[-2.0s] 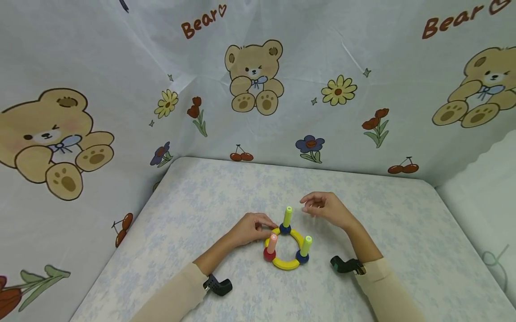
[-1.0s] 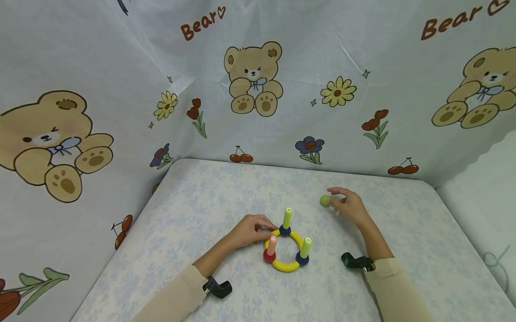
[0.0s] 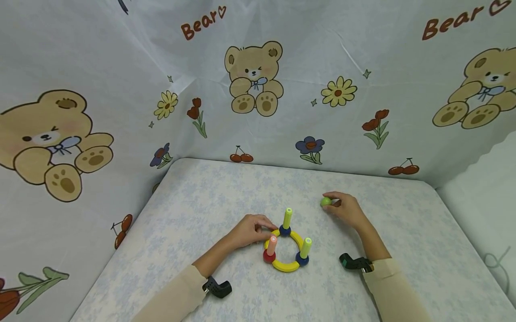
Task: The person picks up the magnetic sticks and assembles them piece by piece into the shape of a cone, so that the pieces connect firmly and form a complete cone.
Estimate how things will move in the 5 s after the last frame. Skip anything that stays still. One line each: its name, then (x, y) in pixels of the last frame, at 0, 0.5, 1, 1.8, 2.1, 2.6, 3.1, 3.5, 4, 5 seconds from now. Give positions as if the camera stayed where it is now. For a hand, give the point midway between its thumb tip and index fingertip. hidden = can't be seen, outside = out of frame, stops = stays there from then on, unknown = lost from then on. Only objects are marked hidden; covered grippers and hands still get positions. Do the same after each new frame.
green magnetic ball: (326, 202) (319, 196) (309, 195) (292, 203) (290, 205) (291, 205) (290, 205) (291, 206) (291, 207) (294, 216)
left hand: (279, 234) (279, 234) (279, 234) (280, 234) (280, 234) (282, 220) (292, 219) (293, 219) (293, 220) (294, 226)
right hand: (328, 202) (322, 196) (311, 196) (294, 205) (293, 207) (293, 208) (293, 207) (305, 198) (318, 236) (303, 245)

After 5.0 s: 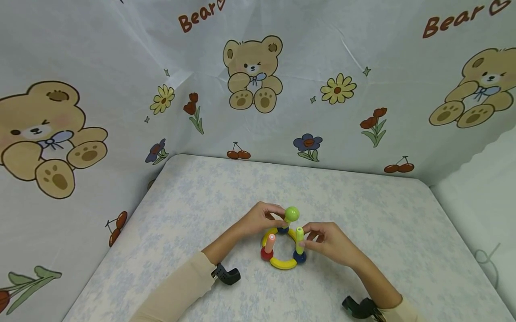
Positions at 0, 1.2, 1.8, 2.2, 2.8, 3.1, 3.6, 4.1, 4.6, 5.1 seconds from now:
green magnetic ball: (292, 214) hidden (296, 223) (295, 223) (295, 223) (294, 223) (292, 225) (290, 226) stops
right hand: (302, 242) (302, 242) (304, 228) (302, 223) (300, 224) (299, 225) (297, 226) stops

